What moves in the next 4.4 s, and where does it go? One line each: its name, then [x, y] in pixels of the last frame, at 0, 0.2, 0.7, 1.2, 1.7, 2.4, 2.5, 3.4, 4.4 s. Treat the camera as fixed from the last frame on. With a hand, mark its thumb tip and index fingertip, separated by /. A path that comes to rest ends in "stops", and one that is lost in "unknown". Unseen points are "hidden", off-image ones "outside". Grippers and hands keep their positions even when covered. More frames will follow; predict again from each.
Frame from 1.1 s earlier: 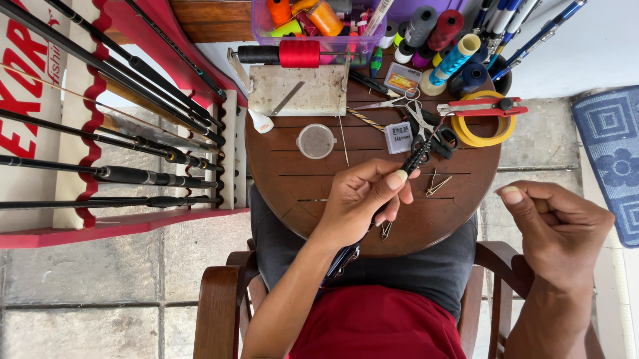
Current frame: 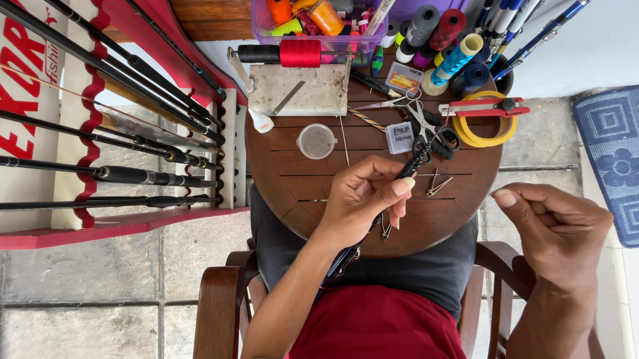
left hand: [406, 188]/[406, 176] [404, 184]/[410, 177] [394, 182]/[393, 174] [399, 185]/[396, 175] [398, 179]/[410, 176] [409, 196]/[399, 183] [401, 188]/[403, 182] [403, 191]/[391, 176] [398, 185]/[405, 178]
right hand: [498, 194]/[503, 190] [498, 194]/[505, 189] [501, 197]/[507, 191] [497, 198]/[505, 190] [503, 198]/[514, 187] [504, 197]/[515, 187] [511, 195]/[518, 188] [503, 197]/[514, 189] [502, 200]/[512, 189]

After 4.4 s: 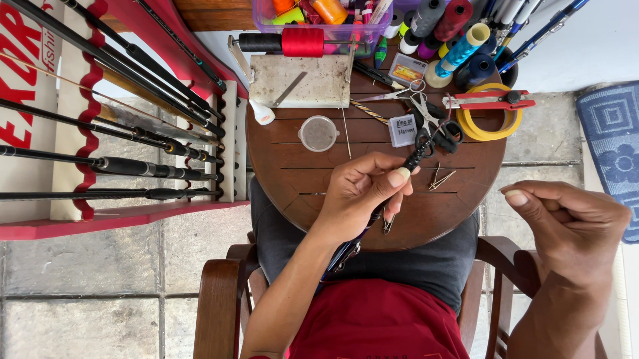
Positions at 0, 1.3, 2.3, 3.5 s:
black and blue telescopic fishing rod: [379, 204] [386, 209] [355, 209] [376, 202]
metal wire bobbin holder: [439, 178] [439, 178] [439, 178] [453, 158]
left hand: [402, 177]/[410, 170] [419, 189]/[419, 178] [375, 163]/[387, 163] [422, 156]/[413, 149]
right hand: [506, 193]/[517, 183] [480, 190]/[485, 185] [456, 174]/[450, 175] [441, 182]/[480, 158]

